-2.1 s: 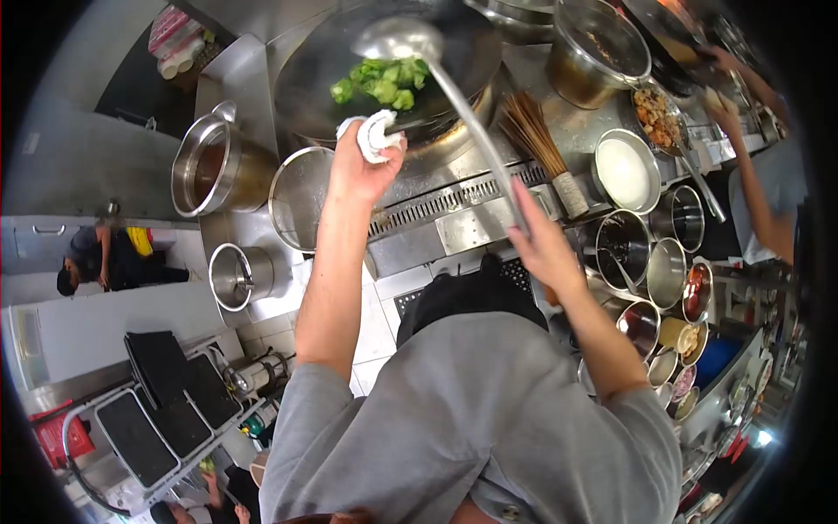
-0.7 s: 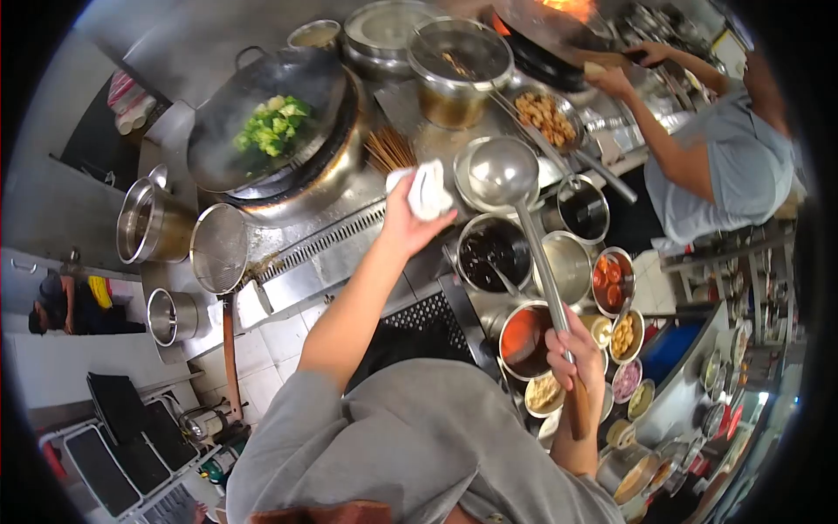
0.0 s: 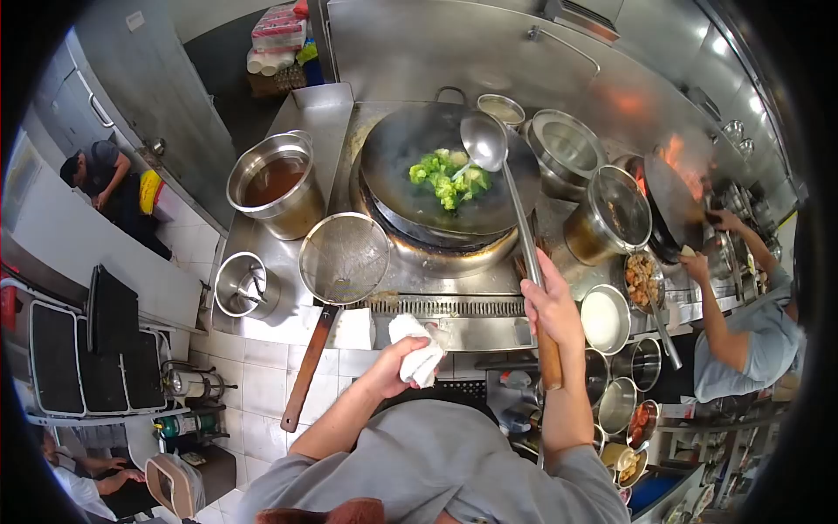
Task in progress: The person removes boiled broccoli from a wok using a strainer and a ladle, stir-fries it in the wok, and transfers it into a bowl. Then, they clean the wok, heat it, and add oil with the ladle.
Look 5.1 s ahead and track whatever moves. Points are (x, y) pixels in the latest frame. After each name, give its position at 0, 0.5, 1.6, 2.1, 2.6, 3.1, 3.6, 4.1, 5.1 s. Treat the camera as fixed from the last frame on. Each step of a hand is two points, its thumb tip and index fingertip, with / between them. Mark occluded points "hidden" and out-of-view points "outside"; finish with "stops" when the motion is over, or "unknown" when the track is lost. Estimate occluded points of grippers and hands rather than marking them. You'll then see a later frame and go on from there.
large black wok: (449, 170) (450, 169) (448, 177) (450, 178) (446, 185) (454, 176) (452, 198) (457, 183) (456, 202)
steel ladle with wooden handle: (522, 229) (500, 221) (536, 260) (543, 267) (539, 254) (521, 237) (523, 232) (529, 264) (517, 259)
white cloth: (418, 350) (430, 235) (443, 245) (441, 249) (445, 271) (448, 263) (455, 308) (440, 249) (431, 307)
broccoli florets: (449, 178) (449, 178) (448, 179) (449, 173) (449, 157) (455, 155) (451, 137) (458, 188) (448, 141)
left hand: (420, 339)/(435, 333) (426, 214)/(440, 224) (442, 229)/(448, 232) (439, 230)/(446, 231) (444, 256)/(452, 256) (444, 248)/(454, 253) (456, 289)/(463, 291) (445, 234)/(446, 235) (432, 289)/(439, 286)
right hand: (525, 284)/(532, 248) (503, 274)/(512, 236) (556, 307)/(550, 262) (567, 318)/(563, 272) (561, 310)/(562, 264) (542, 289)/(542, 247) (538, 284)/(540, 245) (555, 317)/(550, 277) (525, 342)/(537, 299)

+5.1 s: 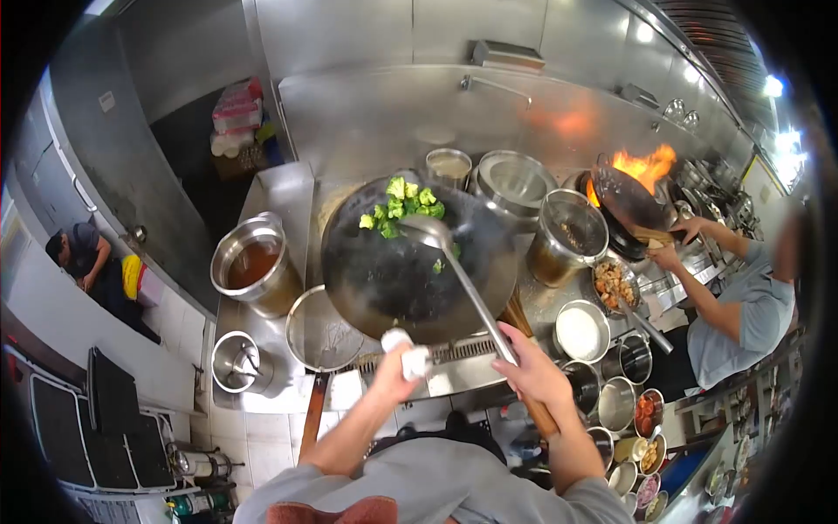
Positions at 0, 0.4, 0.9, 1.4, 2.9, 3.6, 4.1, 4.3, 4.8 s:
large black wok: (419, 259) (405, 256) (432, 264) (441, 268) (479, 497) outside outside outside outside
steel ladle with wooden handle: (474, 299) (500, 321) (447, 334) (487, 307) outside hidden hidden hidden outside
white cloth: (410, 356) (400, 355) (415, 358) (434, 360) (350, 509) outside outside outside outside
broccoli florets: (402, 206) (390, 243) (421, 276) (438, 233) outside hidden outside outside outside
left hand: (408, 341)/(413, 337) (401, 344)/(403, 340) (420, 348)/(420, 349) (437, 349)/(439, 350) (361, 512)/(365, 514) outside outside outside outside
right hand: (496, 367)/(500, 329) (503, 378)/(513, 341) (460, 337)/(454, 351) (510, 328)/(487, 319) outside unknown

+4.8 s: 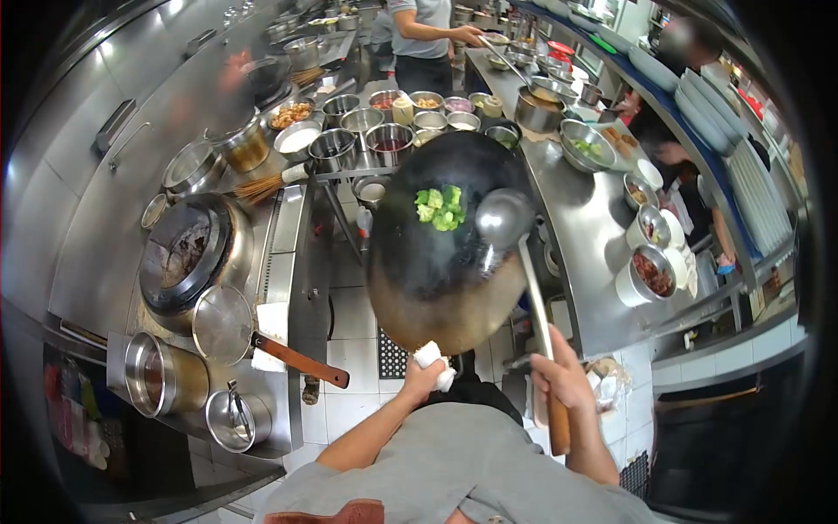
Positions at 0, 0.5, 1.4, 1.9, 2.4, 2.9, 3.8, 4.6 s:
large black wok: (449, 242) (432, 310) (338, 209) (245, 229) (185, 245) stops
steel ladle with wooden handle: (536, 301) (526, 334) (611, 180) (486, 114) (285, 71) (184, 150) (193, 145) hidden
white cloth: (436, 365) (418, 368) (349, 294) (250, 260) (202, 242) (211, 236) (250, 274) (254, 253)
broccoli florets: (440, 207) (480, 283) (588, 151) (588, 151) (588, 151) hidden hidden hidden
left hand: (444, 363)/(440, 354) (420, 356)/(424, 359) (342, 280)/(357, 280) unknown
right hand: (533, 359)/(538, 323) (553, 358)/(555, 367) (597, 197)/(611, 188) unknown

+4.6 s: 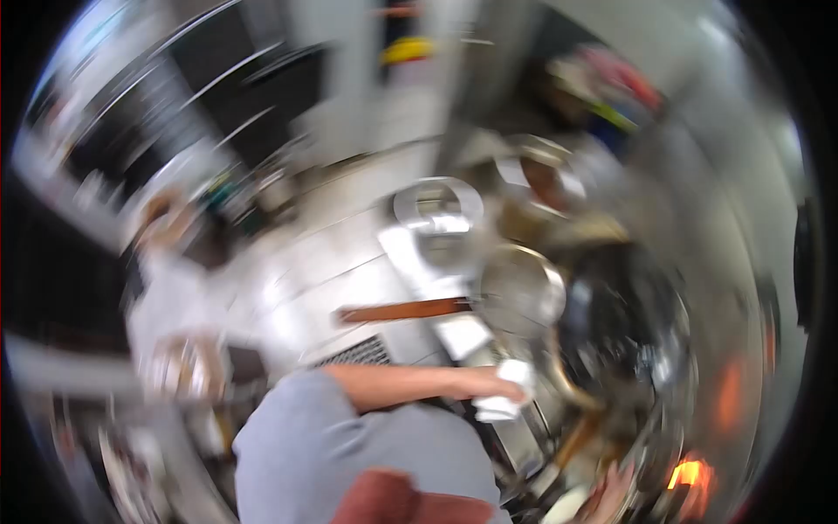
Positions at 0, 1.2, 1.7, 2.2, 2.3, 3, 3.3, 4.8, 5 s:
large black wok: (622, 325) (622, 325) (626, 319) (630, 284) (632, 284) (638, 302) (628, 319) (629, 308) (633, 302)
steel ladle with wooden handle: hidden (623, 389) (601, 434) (618, 448) (617, 444) (612, 439) (677, 428) (620, 459) (607, 461)
white cloth: (505, 390) (537, 374) (583, 347) (573, 296) (566, 303) (544, 327) (569, 354) (581, 320) (579, 318)
left hand: (521, 399)/(519, 403) (553, 371)/(553, 379) (593, 342)/(593, 342) (570, 309)/(574, 304) (566, 313)/(572, 303) (547, 335)/(560, 310) (580, 349)/(579, 351) (591, 321)/(592, 319) (586, 318)/(590, 315)
right hand: (616, 466)/(628, 457) (591, 418)/(614, 409) (548, 467)/(567, 460) (569, 480)/(591, 469) (567, 478)/(588, 467) (561, 468)/(581, 461) (656, 430)/(658, 431) (573, 490)/(592, 478) (558, 490)/(579, 479)

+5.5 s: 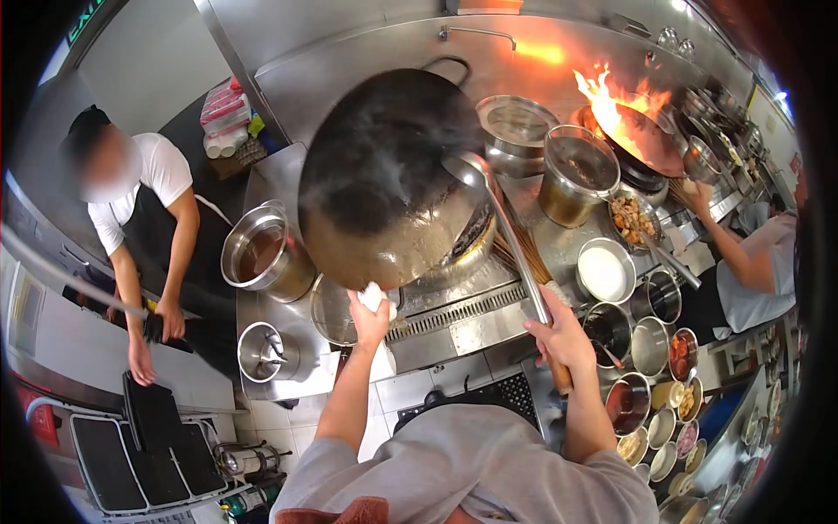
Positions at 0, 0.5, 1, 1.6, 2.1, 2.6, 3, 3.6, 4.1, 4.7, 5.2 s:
large black wok: (390, 179) (396, 194) (384, 191) (397, 184) (386, 174) (411, 195) stops
steel ladle with wooden handle: (520, 259) (535, 261) (541, 262) (529, 252) (524, 262) (446, 229) (281, 268) (284, 247) (468, 205) (470, 211) (476, 211)
white cloth: (375, 299) (354, 272) (362, 307) (363, 299) (353, 286) (419, 274) (431, 249) (412, 346) (406, 351) stops
left hand: (384, 298)/(360, 279) (373, 277)/(372, 267) (375, 308)/(349, 286) (373, 300)/(355, 283) (365, 285)/(355, 268) (427, 270)/(433, 273) (422, 245)/(430, 249) (425, 362)/(400, 334) (438, 336)/(411, 299) (469, 284)/(444, 255) (515, 375)/(513, 339)
right hand: (529, 327)/(535, 290) (538, 313)/(542, 278) (550, 325)/(560, 281) (541, 318)/(550, 279) (525, 315)/(539, 275) (438, 279)/(451, 248) (284, 291)/(290, 286) (307, 253)/(299, 259) (486, 240)/(474, 216) (501, 246)/(490, 217) (587, 354)/(596, 323)

